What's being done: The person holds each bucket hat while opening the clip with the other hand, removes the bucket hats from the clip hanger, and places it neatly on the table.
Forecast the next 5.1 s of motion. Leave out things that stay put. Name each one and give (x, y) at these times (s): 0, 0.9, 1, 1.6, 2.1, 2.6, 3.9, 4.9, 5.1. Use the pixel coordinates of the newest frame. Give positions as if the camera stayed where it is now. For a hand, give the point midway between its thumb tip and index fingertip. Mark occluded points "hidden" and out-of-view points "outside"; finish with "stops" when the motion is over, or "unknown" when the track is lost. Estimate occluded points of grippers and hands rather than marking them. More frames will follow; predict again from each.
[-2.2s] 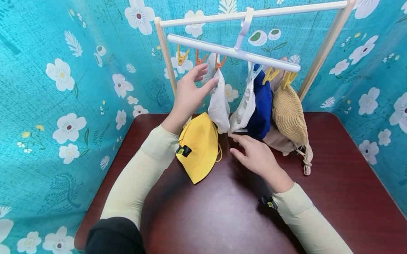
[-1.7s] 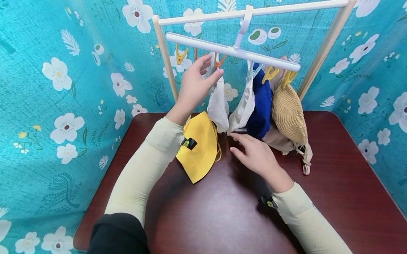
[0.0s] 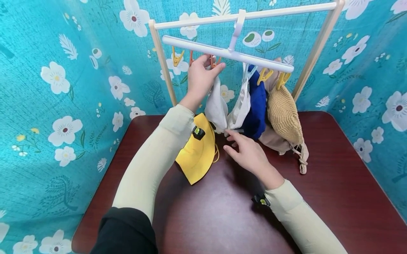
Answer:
light grey bucket hat with black lettering: (216, 106) (216, 106) (216, 106) (214, 110) (213, 111) (212, 113) (212, 121) (218, 121) (218, 121)
left hand: (224, 56) (226, 61) (226, 62) (222, 66) (221, 66) (221, 67) (220, 66) (223, 67) (224, 67)
right hand: (228, 138) (229, 128) (229, 128) (223, 128) (225, 126) (225, 130) (233, 134) (244, 124) (244, 124)

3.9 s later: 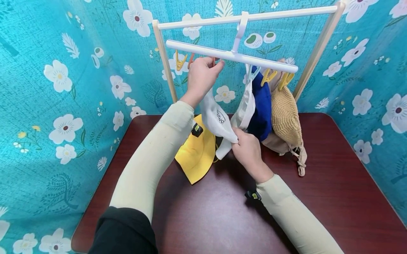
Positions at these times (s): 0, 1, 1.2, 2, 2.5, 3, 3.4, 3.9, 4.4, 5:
light grey bucket hat with black lettering: (218, 120) (225, 120) (225, 120) (217, 125) (215, 127) (215, 127) (215, 128) (214, 129) (213, 130) (211, 132)
left hand: (222, 67) (225, 68) (226, 68) (226, 64) (222, 65) (217, 72) (209, 87) (203, 103) (201, 117) (194, 123)
right hand: (234, 134) (245, 124) (245, 124) (238, 132) (236, 134) (236, 135) (236, 136) (234, 138) (232, 142) (229, 150)

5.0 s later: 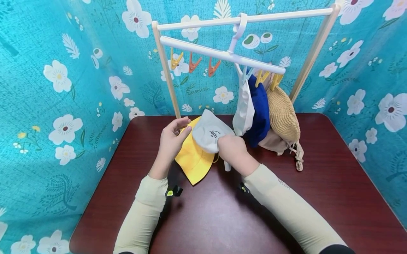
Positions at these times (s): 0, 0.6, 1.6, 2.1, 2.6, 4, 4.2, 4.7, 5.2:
light grey bucket hat with black lettering: (211, 133) (207, 136) (211, 138) (215, 143) stops
left hand: (193, 123) (190, 123) (190, 123) (188, 123) (189, 124) (196, 127) (200, 128) (218, 120) (238, 102)
right hand: (228, 150) (220, 158) (221, 166) (218, 166) (221, 165) (242, 154) (243, 153) (247, 147) (249, 147)

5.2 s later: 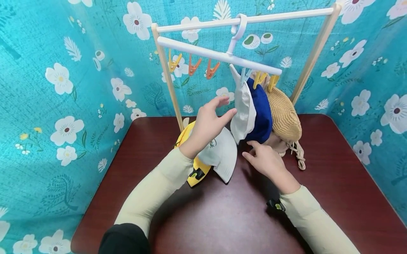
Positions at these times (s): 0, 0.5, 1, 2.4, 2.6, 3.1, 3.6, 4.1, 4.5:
plain white bucket hat: (244, 111) (244, 111) (244, 111) (244, 111) (244, 111) (244, 111) (249, 119) (251, 121) (254, 122)
left hand: (237, 103) (243, 86) (248, 75) (256, 71) (255, 70) (256, 71) (255, 76) stops
right hand: (249, 148) (250, 147) (251, 147) (251, 145) (251, 144) (248, 134) (251, 132) (257, 133) (262, 135)

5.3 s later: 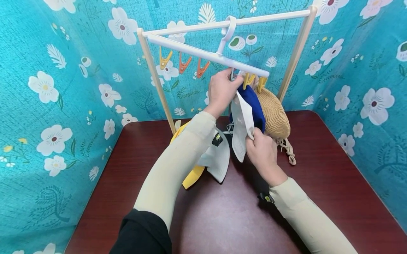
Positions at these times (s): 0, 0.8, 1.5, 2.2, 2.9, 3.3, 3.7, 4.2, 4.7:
left hand: (241, 78) (241, 78) (241, 79) (242, 79) (241, 72) (235, 75) (231, 81) (220, 96) (213, 114)
right hand: (257, 137) (260, 140) (262, 143) (260, 145) (257, 146) stops

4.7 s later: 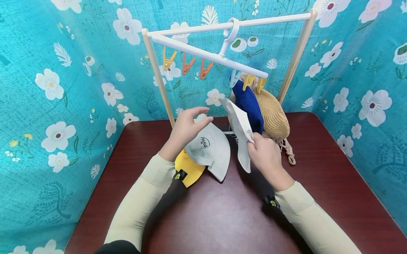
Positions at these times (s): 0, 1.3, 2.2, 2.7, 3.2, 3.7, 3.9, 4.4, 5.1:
plain white bucket hat: (241, 130) (233, 130) (223, 131) (219, 134) (218, 136) stops
left hand: (215, 113) (203, 136) (204, 143) (206, 145) (202, 143) (198, 141) stops
right hand: (257, 143) (246, 142) (237, 148) (230, 152) (227, 157) (226, 159) (226, 157) (229, 158) (237, 157)

